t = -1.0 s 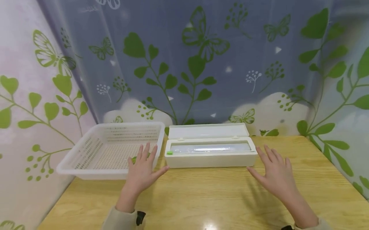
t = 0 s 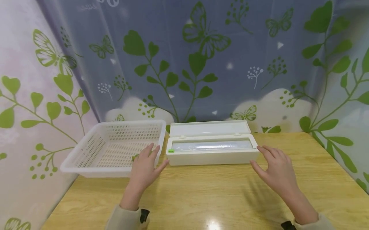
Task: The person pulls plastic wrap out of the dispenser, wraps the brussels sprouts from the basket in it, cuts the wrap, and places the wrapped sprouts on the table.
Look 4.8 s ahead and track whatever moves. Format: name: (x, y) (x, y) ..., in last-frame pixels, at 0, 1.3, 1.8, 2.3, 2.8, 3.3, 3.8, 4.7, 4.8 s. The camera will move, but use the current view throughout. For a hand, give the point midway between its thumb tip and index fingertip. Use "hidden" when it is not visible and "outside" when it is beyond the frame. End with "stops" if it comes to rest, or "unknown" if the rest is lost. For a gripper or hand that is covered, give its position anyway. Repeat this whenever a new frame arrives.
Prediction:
left hand: (165, 152) (189, 147) (189, 148) (189, 150) (187, 153) (186, 147) (183, 145) (184, 140) (184, 139)
right hand: (251, 153) (241, 147) (236, 147) (235, 148) (235, 149) (239, 144) (242, 144) (235, 143) (233, 143)

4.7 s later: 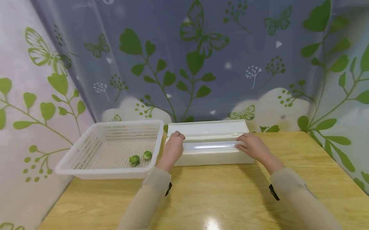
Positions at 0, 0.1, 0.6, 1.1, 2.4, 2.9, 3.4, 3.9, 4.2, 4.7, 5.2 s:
clear plastic wrap: (212, 145) (211, 145) (207, 145) (206, 145) (208, 142) (210, 142) (211, 142) (210, 140) (210, 141) (210, 140) (210, 138)
left hand: (182, 140) (182, 139) (182, 138) (182, 137) (178, 137) (178, 141) (178, 141) (175, 139) (175, 139) (175, 137) (177, 132)
right hand: (233, 143) (231, 143) (222, 143) (219, 143) (235, 138) (239, 141) (241, 141) (240, 138) (240, 137) (239, 134) (240, 130)

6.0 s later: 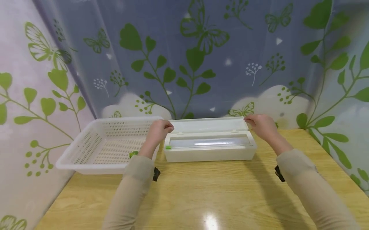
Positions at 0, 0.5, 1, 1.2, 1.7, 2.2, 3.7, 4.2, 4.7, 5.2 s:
clear plastic wrap: (209, 132) (209, 130) (211, 127) (211, 127) (212, 122) (213, 119) (221, 138) (219, 159) (218, 174) (215, 181)
left hand: (174, 127) (173, 121) (173, 114) (172, 112) (171, 105) (171, 96) (178, 141) (181, 178) (182, 198) (171, 205)
right hand: (242, 120) (244, 116) (248, 111) (249, 109) (252, 103) (258, 96) (271, 130) (271, 162) (266, 185) (264, 204)

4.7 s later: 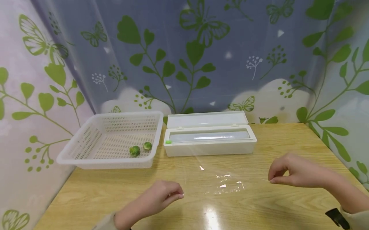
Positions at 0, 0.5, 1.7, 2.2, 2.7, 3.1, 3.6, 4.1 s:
clear plastic wrap: (218, 169) (215, 175) (214, 179) stops
left hand: (183, 193) (171, 199) (174, 206) (175, 205) (174, 206) (173, 207) (170, 194) (160, 160)
right hand: (266, 179) (263, 197) (260, 208) (256, 205) (253, 203) (251, 205) stops

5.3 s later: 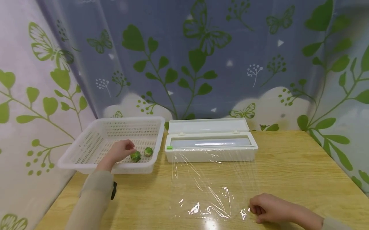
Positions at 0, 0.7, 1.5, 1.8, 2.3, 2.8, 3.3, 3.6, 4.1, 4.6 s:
clear plastic wrap: (213, 185) (212, 186) (212, 186) (212, 186) (213, 185) (213, 185) (213, 184) (216, 184) (224, 184) (224, 184)
brussels sprout: (135, 156) (137, 156) (137, 156) (136, 154) (137, 143) (151, 140) (186, 156) (204, 178) (214, 189) (214, 190)
left hand: (138, 148) (141, 152) (141, 155) (140, 154) (142, 143) (155, 140) (187, 155) (205, 176) (212, 188) (216, 190)

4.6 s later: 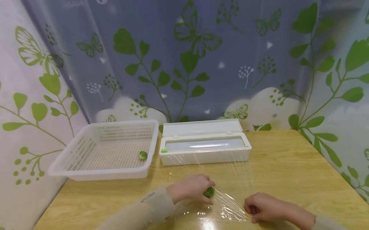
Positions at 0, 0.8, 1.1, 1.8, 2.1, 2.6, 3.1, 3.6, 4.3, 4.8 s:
clear plastic wrap: (219, 185) (219, 184) (218, 185) (210, 186) (209, 185) (209, 184) (210, 180) (209, 177) (207, 173) (206, 173)
left hand: (212, 191) (211, 189) (212, 188) (179, 215) (179, 219) (177, 214) (181, 217) (177, 197) (175, 175) (173, 180)
right hand: (249, 213) (249, 213) (249, 213) (248, 216) (247, 220) (249, 211) (244, 190) (240, 174) (240, 172) (236, 174)

